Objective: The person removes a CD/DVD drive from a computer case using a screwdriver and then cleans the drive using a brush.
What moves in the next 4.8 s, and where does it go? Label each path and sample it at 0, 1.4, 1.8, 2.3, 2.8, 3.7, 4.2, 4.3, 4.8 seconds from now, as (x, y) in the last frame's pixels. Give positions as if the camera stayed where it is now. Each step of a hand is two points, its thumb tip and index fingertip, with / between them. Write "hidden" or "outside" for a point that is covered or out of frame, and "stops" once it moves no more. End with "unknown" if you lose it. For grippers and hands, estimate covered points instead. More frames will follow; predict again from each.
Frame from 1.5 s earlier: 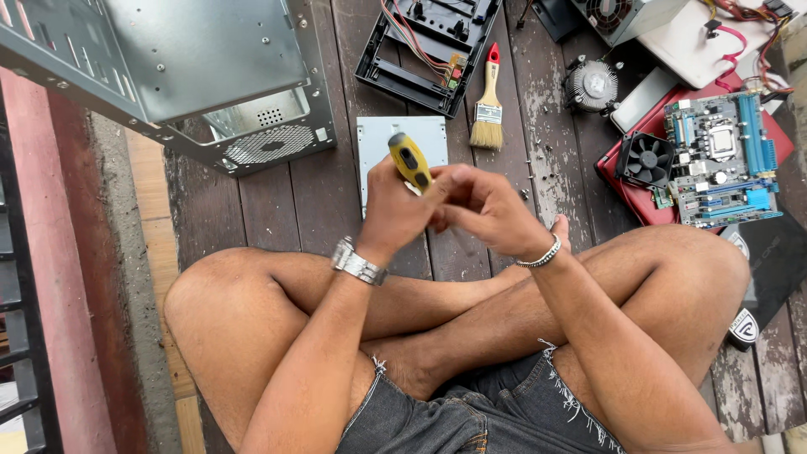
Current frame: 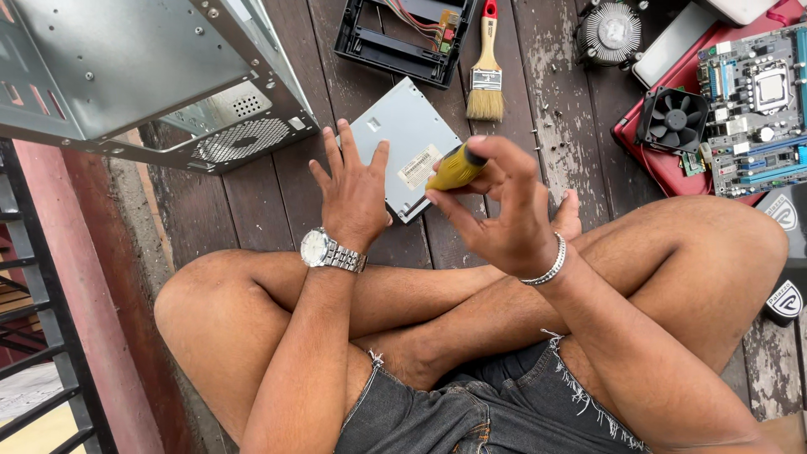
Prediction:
yellow-handled screwdriver: (449, 174) (385, 215) (399, 214) (400, 211) (398, 212) (430, 201) (427, 203) (436, 194) (429, 198)
left hand: (383, 221)/(383, 144) (421, 221)/(413, 216) (434, 223)/(427, 209) (448, 217)/(416, 204) (445, 201)/(403, 209) (443, 202)/(429, 190) (441, 220)/(419, 200) (434, 203)/(440, 176) (444, 204)/(419, 194)
right hand: (435, 195)/(478, 148) (403, 228)/(394, 202) (418, 242)/(422, 189) (425, 214)/(422, 192) (420, 217)/(420, 193) (419, 208)/(411, 168) (416, 217)/(422, 175) (426, 205)/(429, 163) (423, 210)/(419, 169)

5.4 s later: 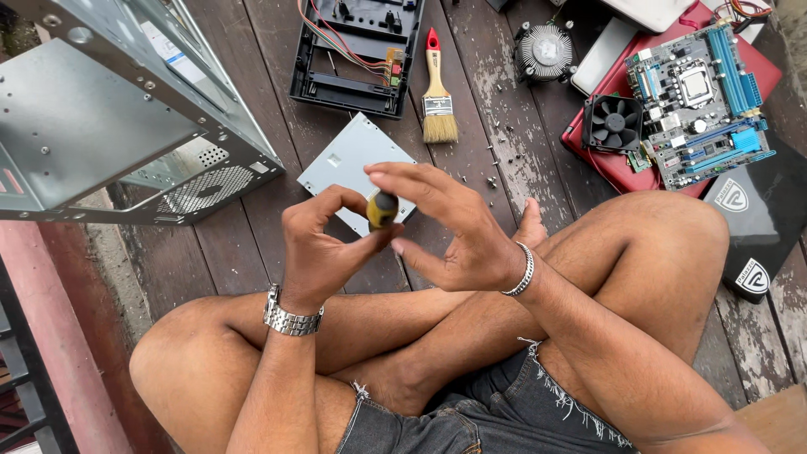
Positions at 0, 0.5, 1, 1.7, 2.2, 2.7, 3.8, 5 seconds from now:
yellow-handled screwdriver: (381, 212) (330, 185) (284, 243) (268, 246) (258, 242) stops
silver metal drive cover plate: (357, 172) (357, 172) (357, 172) (357, 172) (357, 172) (366, 180) (349, 174) (341, 168)
left hand: (398, 223)/(367, 217) (348, 186)/(318, 193) (295, 236)/(305, 236) (308, 235)/(299, 222) (317, 214)/(293, 167) (309, 205)/(303, 173) (315, 178)/(291, 159) (315, 163)/(318, 167)
right hand: (395, 237)/(375, 178) (372, 248)/(371, 233) (379, 243)/(380, 240) (486, 138)/(495, 136) (461, 141)/(478, 133) (353, 242)/(373, 151) (357, 234)/(370, 151) (423, 126)/(447, 93)

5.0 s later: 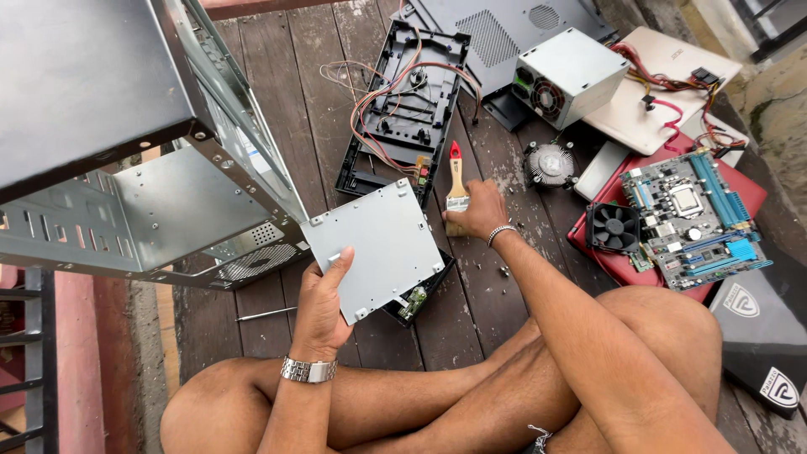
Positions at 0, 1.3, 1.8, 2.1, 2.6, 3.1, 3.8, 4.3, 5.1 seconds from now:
silver metal drive cover plate: (373, 250) (409, 251) (399, 274) (377, 261) (358, 246) (348, 255) (366, 253) (366, 266) (414, 316)
wooden paintbrush with red tip: (456, 189) (425, 313) (453, 258) (465, 255) (409, 357) (447, 258) (423, 310) (452, 257) (435, 261)
left hand: (353, 245)/(355, 248) (348, 273)/(389, 265) (338, 278)/(378, 263) (330, 256)/(362, 258) (312, 259)/(342, 260) (304, 261)/(337, 258) (333, 270)/(359, 278) (336, 268)/(366, 300) (362, 261)/(382, 275)
right hand: (444, 216)/(466, 191) (389, 308)/(372, 283) (429, 247)/(423, 241) (435, 245)/(430, 223) (393, 345)/(364, 326) (420, 252)/(418, 237) (394, 296)/(389, 289) (422, 248)/(419, 240) (406, 278)/(395, 254)

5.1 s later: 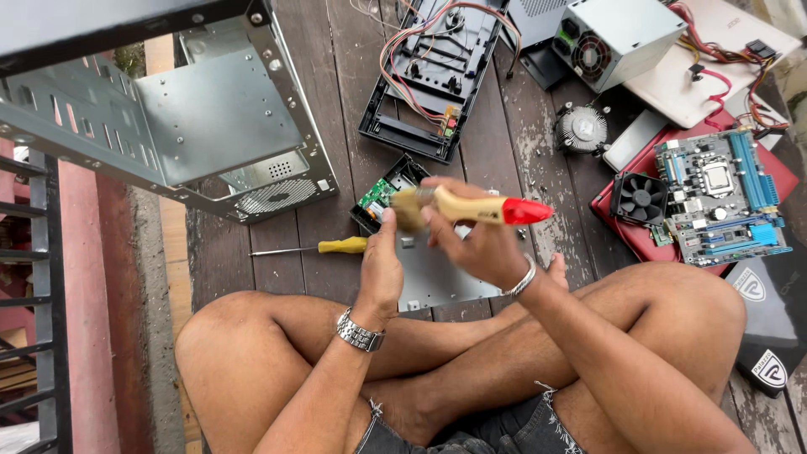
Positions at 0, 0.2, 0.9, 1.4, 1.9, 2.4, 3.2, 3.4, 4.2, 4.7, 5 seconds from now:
silver metal drive cover plate: (435, 262) (420, 229) (419, 208) (374, 195) (361, 202) (412, 224) (395, 217) (381, 204) (405, 217) (371, 233) (387, 240)
wooden paintbrush with red tip: (464, 208) (441, 271) (446, 251) (435, 269) (468, 218) (464, 218) (454, 238) (456, 236) (493, 244) (415, 336) (425, 335)
left hand: (390, 200)/(404, 219) (362, 195)/(388, 224) (355, 190)/(401, 219) (301, 194)/(352, 216) (289, 200)/(339, 210) (363, 220)/(397, 246) (341, 213)/(387, 241) (322, 221)/(364, 233) (399, 197)/(376, 187) (309, 203)/(405, 182) (339, 212)/(406, 182)
right hand: (431, 223)/(422, 197) (408, 284)/(398, 261) (425, 263)/(417, 258) (396, 269)/(403, 267) (435, 215)/(430, 206) (435, 203)/(429, 192) (425, 224)/(425, 215) (416, 225)/(417, 219) (460, 236)/(454, 196) (390, 315)/(368, 291) (395, 326)/(372, 289)

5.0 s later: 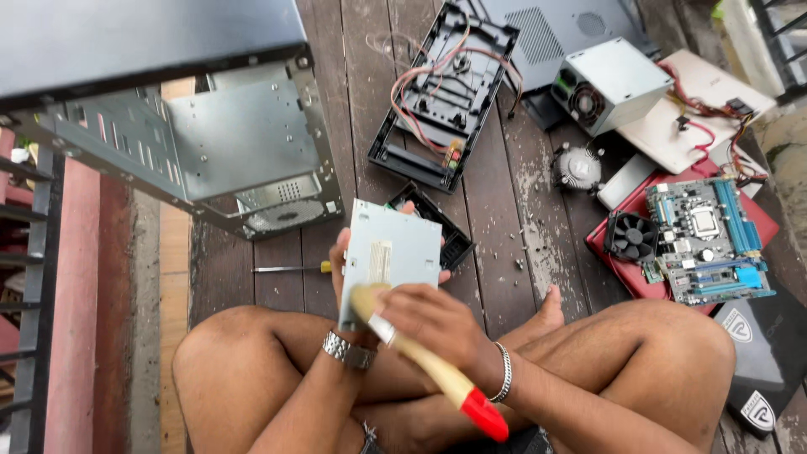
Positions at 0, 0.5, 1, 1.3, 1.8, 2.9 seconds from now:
silver metal drive cover plate: (391, 265) (386, 267) (365, 261) (364, 265) (385, 271) (387, 264)
wooden paintbrush with red tip: (426, 359) (434, 306) (436, 301) (444, 273) (425, 372) (415, 372)
left hand: (347, 236)/(412, 209) (330, 235)/(412, 205) (304, 257)/(371, 186) (318, 265)/(365, 190) (342, 246)/(393, 202) (350, 229)/(413, 204)
right hand: (398, 350)/(376, 312) (403, 291)/(406, 264) (407, 283)/(413, 280) (415, 263)/(414, 250) (390, 360)/(382, 327) (390, 356)/(368, 336)

